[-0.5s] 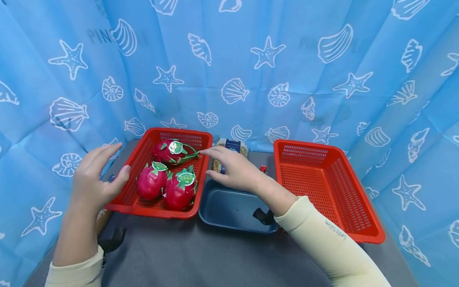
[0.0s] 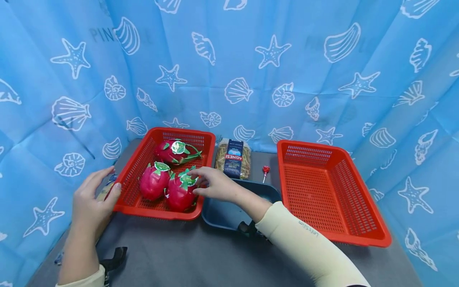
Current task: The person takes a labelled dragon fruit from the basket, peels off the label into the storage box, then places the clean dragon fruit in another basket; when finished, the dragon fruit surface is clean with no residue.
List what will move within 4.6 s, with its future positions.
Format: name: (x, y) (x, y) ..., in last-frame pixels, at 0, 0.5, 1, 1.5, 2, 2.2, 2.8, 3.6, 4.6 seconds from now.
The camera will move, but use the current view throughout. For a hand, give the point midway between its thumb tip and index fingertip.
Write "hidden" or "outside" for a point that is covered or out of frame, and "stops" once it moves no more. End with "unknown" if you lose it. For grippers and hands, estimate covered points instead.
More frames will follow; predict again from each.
pink dragon fruit: (181, 192) (179, 194) (177, 193) (172, 184) (186, 194) (205, 207) (249, 266) (233, 259) (233, 255)
left hand: (123, 176) (123, 179) (123, 183) (121, 184) (121, 184) (121, 184) (122, 184) (121, 184) (148, 200)
right hand: (195, 183) (186, 189) (185, 187) (184, 175) (205, 186) (226, 202) (270, 261) (239, 265) (237, 261)

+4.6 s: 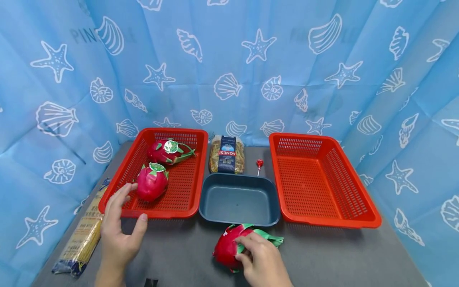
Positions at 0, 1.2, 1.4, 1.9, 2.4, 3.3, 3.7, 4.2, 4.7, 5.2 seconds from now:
pink dragon fruit: (233, 247) (224, 250) (223, 248) (229, 249) (228, 249) (229, 248) (227, 249) (218, 247) (213, 246) (214, 246)
round green and white label: hidden hidden hidden (242, 241) (240, 241) (241, 232) (232, 206) (219, 179) (215, 187) (213, 191)
left hand: (145, 200) (239, 249) (237, 247) (238, 245) (237, 245) (237, 245) (234, 245) (224, 244) (218, 243) (219, 243)
right hand: (237, 252) (231, 248) (230, 243) (252, 233) (249, 235) (249, 225) (244, 201) (232, 178) (227, 184) (225, 191)

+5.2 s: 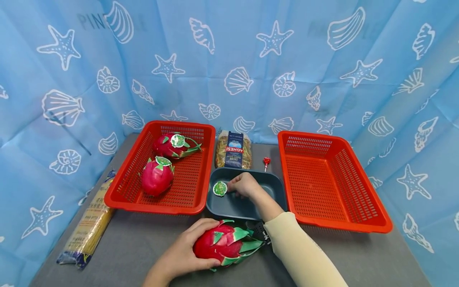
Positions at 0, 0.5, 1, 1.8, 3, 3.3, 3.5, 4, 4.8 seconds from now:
pink dragon fruit: (221, 244) (221, 244) (221, 244) (220, 244) (223, 247) (231, 238) (243, 216) (298, 177) (321, 195)
left hand: (226, 242) (226, 242) (226, 242) (227, 240) (231, 239) (239, 230) (253, 211) (308, 170) (332, 190)
right hand: (232, 188) (236, 183) (259, 177) (343, 176) (377, 200) (378, 200) (378, 200) (380, 202) (382, 201)

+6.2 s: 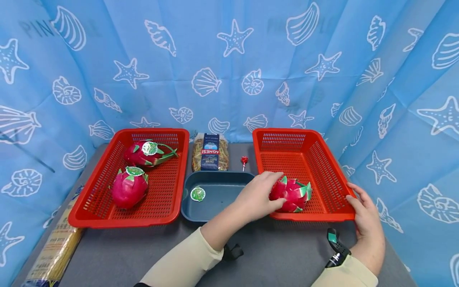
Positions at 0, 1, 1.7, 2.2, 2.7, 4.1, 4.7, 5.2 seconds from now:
left hand: (288, 189) (154, 167) (76, 185) (90, 188) stops
right hand: (352, 188) (351, 187) (351, 187) (355, 183) (329, 165) (178, 138) (164, 138) (167, 152)

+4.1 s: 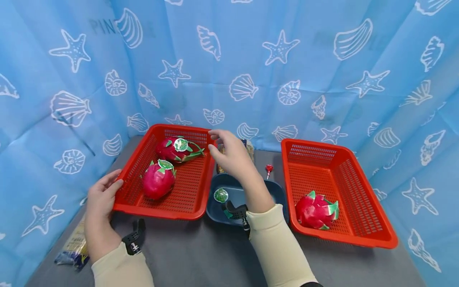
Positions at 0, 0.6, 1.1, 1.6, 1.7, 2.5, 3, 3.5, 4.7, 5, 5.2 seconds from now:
pink dragon fruit with long green leaves: (174, 149) (174, 149) (173, 150) (172, 152) (172, 150) (178, 137) (185, 134) (213, 174) (235, 261) (232, 259) (231, 258)
round green and white label: (181, 144) (181, 144) (180, 145) (174, 149) (173, 146) (180, 129) (191, 123) (224, 161) (250, 251) (245, 250) (244, 248)
right hand: (213, 139) (196, 137) (196, 151) (196, 155) (197, 154) (207, 140) (226, 137) (250, 176) (268, 263) (263, 259) (262, 256)

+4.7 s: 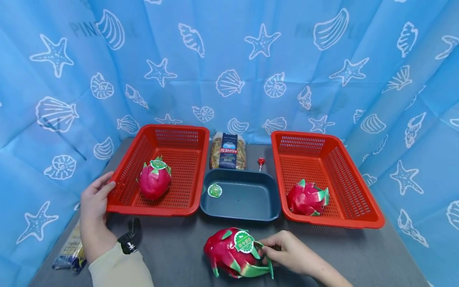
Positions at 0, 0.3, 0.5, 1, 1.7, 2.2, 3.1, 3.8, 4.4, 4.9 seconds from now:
round green and white label: (244, 241) (240, 240) (238, 238) (241, 233) (241, 232) (241, 232) (240, 235) (241, 234) (242, 234) (243, 217)
left hand: (117, 175) (118, 176) (118, 177) (117, 178) (169, 212) (211, 234) (226, 237) stops
right hand: (263, 251) (258, 247) (257, 245) (257, 243) (255, 240) (256, 241) (256, 239) (250, 230) (250, 229) (253, 213)

